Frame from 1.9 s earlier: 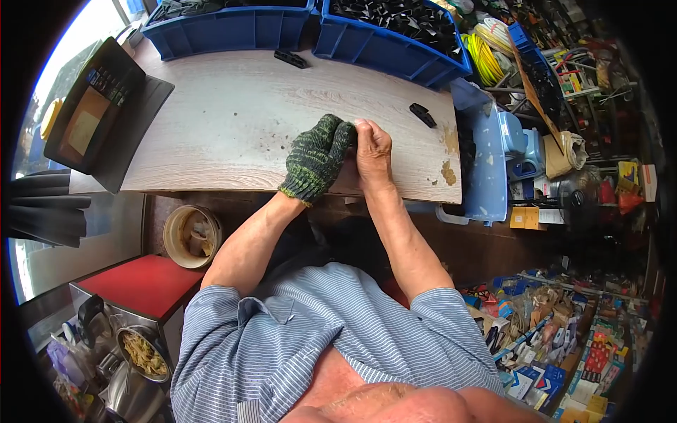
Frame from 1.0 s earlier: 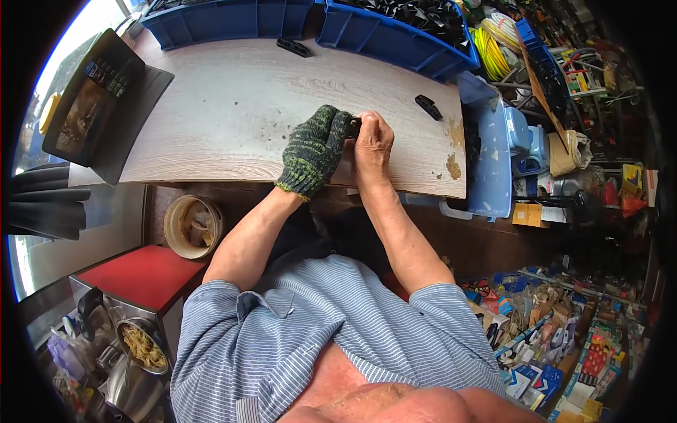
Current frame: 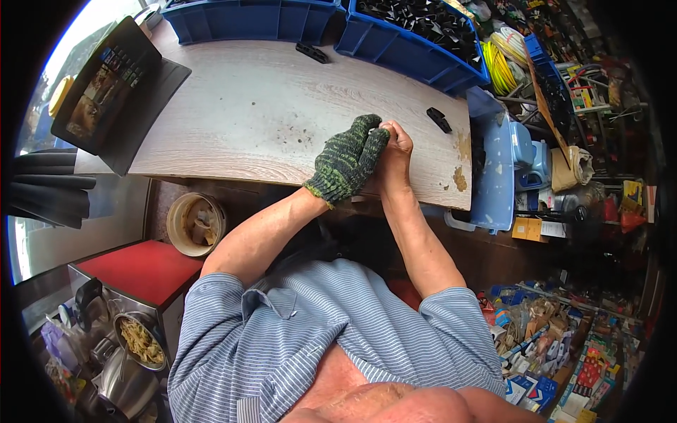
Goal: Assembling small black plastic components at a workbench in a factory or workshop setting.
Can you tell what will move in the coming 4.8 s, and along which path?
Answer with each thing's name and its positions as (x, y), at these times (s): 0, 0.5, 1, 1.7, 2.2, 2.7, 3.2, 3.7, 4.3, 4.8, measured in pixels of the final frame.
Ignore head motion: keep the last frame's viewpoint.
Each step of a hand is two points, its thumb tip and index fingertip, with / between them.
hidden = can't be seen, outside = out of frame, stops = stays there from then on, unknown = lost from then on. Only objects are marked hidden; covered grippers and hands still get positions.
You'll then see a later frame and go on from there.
black plastic clip body: (438, 130) (482, 131) hidden hidden hidden hidden hidden hidden hidden hidden
black plastic clip body: (312, 52) (316, 67) (320, 81) (325, 83) (326, 79) (320, 81) (314, 84) (314, 84) (318, 83) (367, 124)
small black insert: hidden hidden hidden hidden (460, 41) (408, 92) (375, 111) (364, 112) (369, 120) (385, 118)
left hand: (375, 139)/(377, 124) (323, 70)/(310, 57) (317, 84)/(312, 79) (323, 86)/(322, 81) (326, 82)/(319, 72) (353, 91)/(354, 75) (372, 109)/(372, 101) (359, 101)/(359, 106) (321, 92)/(310, 84) (355, 127)/(356, 120)
right hand: (380, 123)/(376, 135) (507, 128)/(496, 134) (464, 52)/(471, 57) (447, 40)/(449, 43) (456, 41)/(460, 45) (413, 94)/(409, 101) (379, 112)/(371, 128) (372, 109)/(362, 119) (378, 110)/(366, 124) (396, 110)/(379, 121)

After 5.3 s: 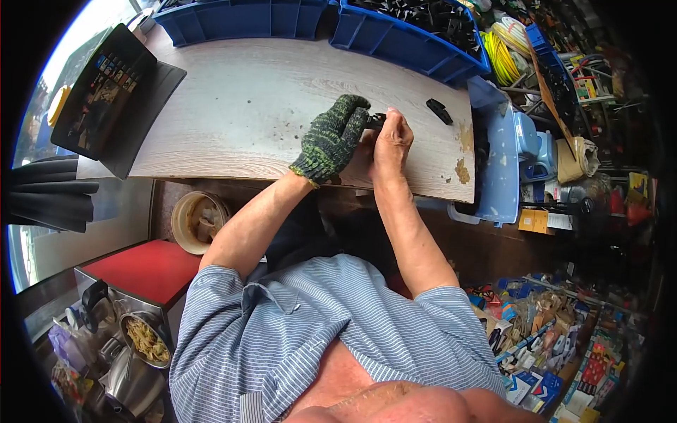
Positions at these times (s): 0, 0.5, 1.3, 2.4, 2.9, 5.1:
left hand: (365, 121)/(367, 112) (377, 118)/(372, 96) (389, 128)/(386, 112) (387, 123)/(380, 106) (305, 196)/(306, 182) (435, 273)/(449, 251)
right hand: (391, 110)/(379, 123) (388, 110)/(385, 130) (435, 110)/(442, 110) (497, 174)/(492, 176) (491, 150)/(488, 153) (528, 212)/(522, 215)

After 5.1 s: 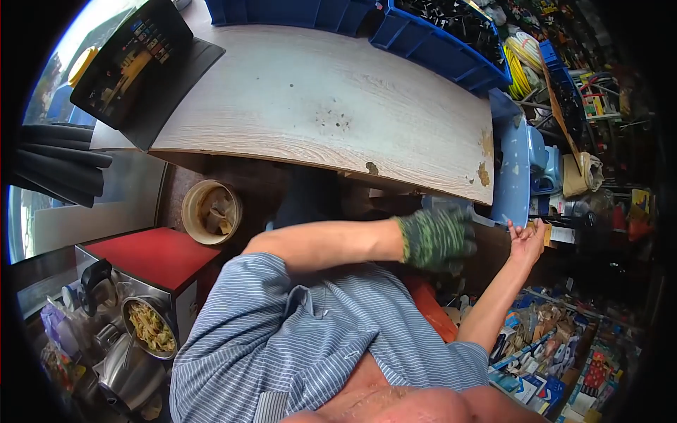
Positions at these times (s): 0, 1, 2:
left hand: (458, 268)/(471, 247) (484, 252)/(492, 239) (463, 253)/(468, 245)
right hand: (539, 217)/(534, 220) (517, 259)/(512, 262) (486, 259)/(483, 260)

